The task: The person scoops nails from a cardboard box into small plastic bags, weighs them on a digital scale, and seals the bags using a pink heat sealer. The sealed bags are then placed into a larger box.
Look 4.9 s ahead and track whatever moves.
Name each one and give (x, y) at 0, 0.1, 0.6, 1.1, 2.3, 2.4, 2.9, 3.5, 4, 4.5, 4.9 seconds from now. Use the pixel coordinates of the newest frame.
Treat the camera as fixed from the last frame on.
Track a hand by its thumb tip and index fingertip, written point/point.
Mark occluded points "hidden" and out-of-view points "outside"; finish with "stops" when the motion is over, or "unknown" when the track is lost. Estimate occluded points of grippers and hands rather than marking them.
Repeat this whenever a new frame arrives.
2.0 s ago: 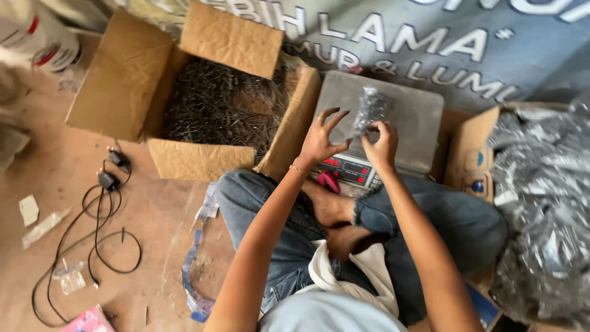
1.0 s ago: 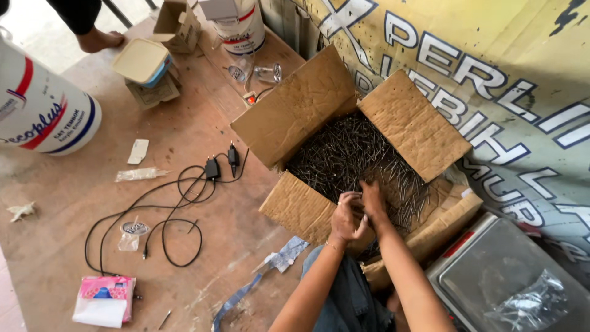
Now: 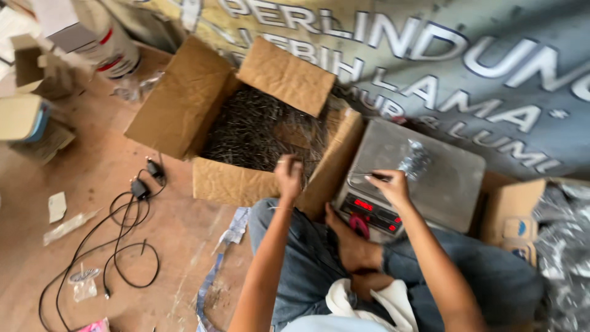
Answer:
small clear plastic bag of nails: (415, 160) (415, 160) (415, 160) (417, 162) (417, 161) (416, 164) (416, 167) (412, 166) (424, 161) (433, 160) (425, 165)
pinch of loose nails: (373, 176) (392, 185) (420, 208) (412, 191) hidden hidden hidden hidden hidden hidden hidden
left hand: (302, 162)/(302, 157) (353, 179)/(354, 175) (404, 188)/(405, 184) (411, 179)/(406, 176) (407, 164)/(404, 165) (399, 164)/(394, 168) (399, 190)/(387, 168) (381, 198)/(391, 187) (415, 165)/(410, 163) (438, 148)/(432, 146) (426, 155)/(421, 155)
right hand: (365, 180)/(371, 171) (384, 190)/(389, 182) (412, 211)/(415, 205) (411, 193)/(412, 190) (402, 172)/(398, 169) (402, 183)/(398, 173) (410, 186)/(408, 181) (399, 196)/(392, 188) (446, 163)/(446, 166) (469, 162)/(462, 160) (451, 159)/(445, 159)

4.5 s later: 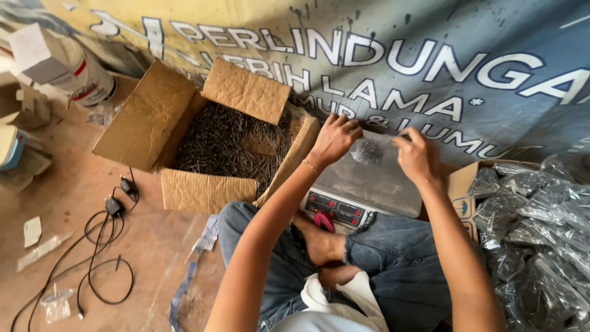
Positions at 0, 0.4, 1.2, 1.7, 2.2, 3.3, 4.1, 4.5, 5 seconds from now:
small clear plastic bag of nails: (368, 148) (364, 154) (361, 167) (361, 158) (358, 156) (364, 159) (363, 165) stops
left hand: (367, 136)/(362, 135) (361, 145)/(356, 144) (364, 147)/(359, 146) (365, 143)/(363, 141) (355, 155)/(353, 142) (359, 148)/(357, 146) (357, 159)/(355, 157) (360, 158)/(360, 153) (358, 159)/(361, 154)
right hand: (400, 148)/(394, 147) (386, 148)/(381, 148) (382, 150)/(382, 149) (382, 149)/(384, 151) (378, 149)/(380, 150) (378, 155)/(378, 154) (376, 158)/(376, 161) (372, 165)/(373, 163) (369, 168)/(370, 160)

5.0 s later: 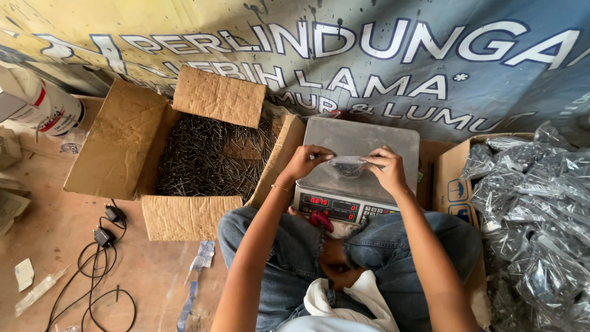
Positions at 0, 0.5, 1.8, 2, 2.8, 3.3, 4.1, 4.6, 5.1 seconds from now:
small clear plastic bag of nails: (348, 166) (351, 163) (349, 163) (349, 161) (347, 164) (345, 164) (337, 163) stops
pink handheld sealer: (321, 220) (321, 220) (321, 220) (321, 220) (336, 213) (375, 168) (351, 146) (347, 145) (345, 146)
right hand: (355, 166)/(355, 159) (362, 155)/(363, 154) (362, 154)/(365, 153) (368, 151)/(384, 151) (334, 214)/(340, 211) (368, 170)/(379, 156) (347, 145)/(358, 131) (346, 135)/(352, 130) (348, 133)/(350, 134)

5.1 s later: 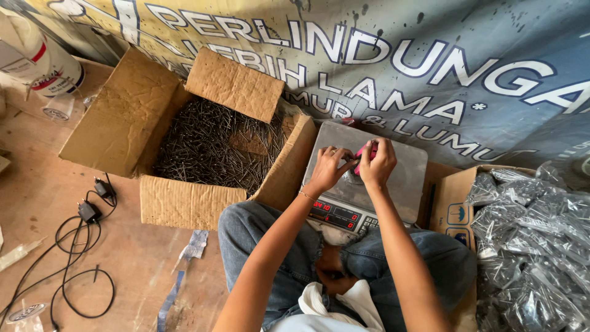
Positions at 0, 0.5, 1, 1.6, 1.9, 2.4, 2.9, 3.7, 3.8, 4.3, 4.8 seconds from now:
small clear plastic bag of nails: (352, 172) (355, 174) (355, 170) (361, 168) (362, 169) (369, 170) (369, 168) (368, 170) (369, 170) (364, 171) (363, 170)
pink handheld sealer: (366, 155) (366, 157) (369, 156) (394, 162) (392, 161) (396, 161) (387, 150) (383, 153) (384, 154) (382, 154) (392, 156)
left hand: (360, 166)/(356, 161) (363, 178)/(360, 158) (358, 170)/(355, 159) (352, 161)/(350, 160) (353, 162)/(351, 161) (376, 166)/(374, 161) (377, 168)/(374, 162) (375, 165)/(371, 161) (376, 164)/(372, 160) (372, 168)/(367, 159) (362, 171)/(360, 166)
right hand: (371, 143)/(373, 144) (373, 144)/(372, 148) (376, 146)/(376, 147) (378, 167)/(376, 156) (375, 162)/(374, 157) (384, 161)/(379, 157) (377, 141)/(386, 137) (379, 148)/(390, 139) (380, 148)/(390, 139) (397, 140)/(402, 139) (399, 144)/(413, 146)

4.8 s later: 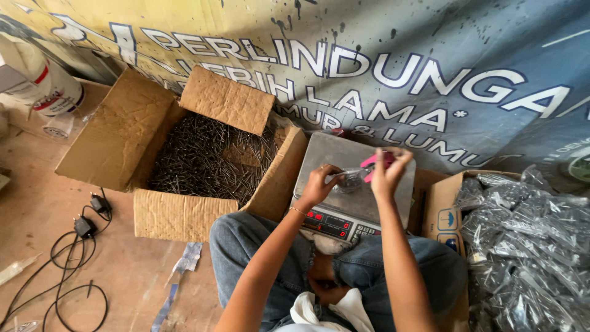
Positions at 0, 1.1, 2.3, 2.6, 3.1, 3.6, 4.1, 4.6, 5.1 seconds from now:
small clear plastic bag of nails: (349, 179) (342, 163) (379, 207) (477, 251) outside outside hidden hidden hidden
pink handheld sealer: (377, 164) (320, 235) stops
left hand: (348, 179)/(346, 174) (345, 182)/(336, 181) (372, 211)/(367, 208) (465, 246)/(464, 240) outside outside (388, 223)/(394, 216) (324, 251)/(322, 232) (311, 236)/(314, 227)
right hand: (381, 153)/(396, 154) (350, 179)/(358, 167) (371, 228)/(386, 220) (472, 269)/(492, 266) outside outside (413, 234)/(416, 224) (338, 249)/(330, 248) (334, 239)/(333, 243)

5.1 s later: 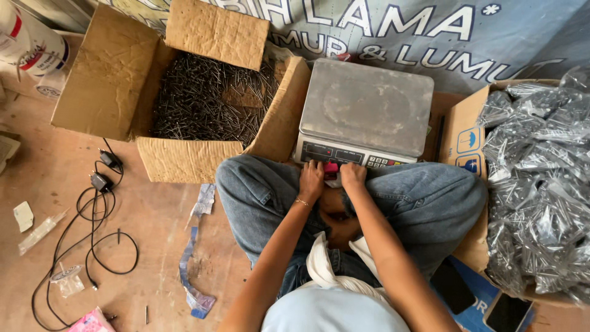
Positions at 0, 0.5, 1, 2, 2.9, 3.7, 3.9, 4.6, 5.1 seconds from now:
empty clear plastic bag: hidden hidden (350, 161) (352, 148) (324, 118) (197, 85) (192, 88) (145, 96) (147, 100)
left hand: (323, 171)/(325, 163) (324, 173)/(325, 163) (345, 167)/(339, 158) (364, 160)/(344, 144) (306, 116)/(310, 112) (209, 96)/(184, 68) (190, 96)/(166, 77) (141, 104)/(129, 86) (145, 104)/(133, 88)
right hand: (346, 174)/(346, 178) (346, 176)/(345, 178) (363, 152)/(363, 150) (364, 145)/(369, 144) (346, 122)/(355, 119) (202, 102)/(202, 77) (202, 98)/(197, 85) (155, 121)/(161, 106) (181, 145)/(162, 138)

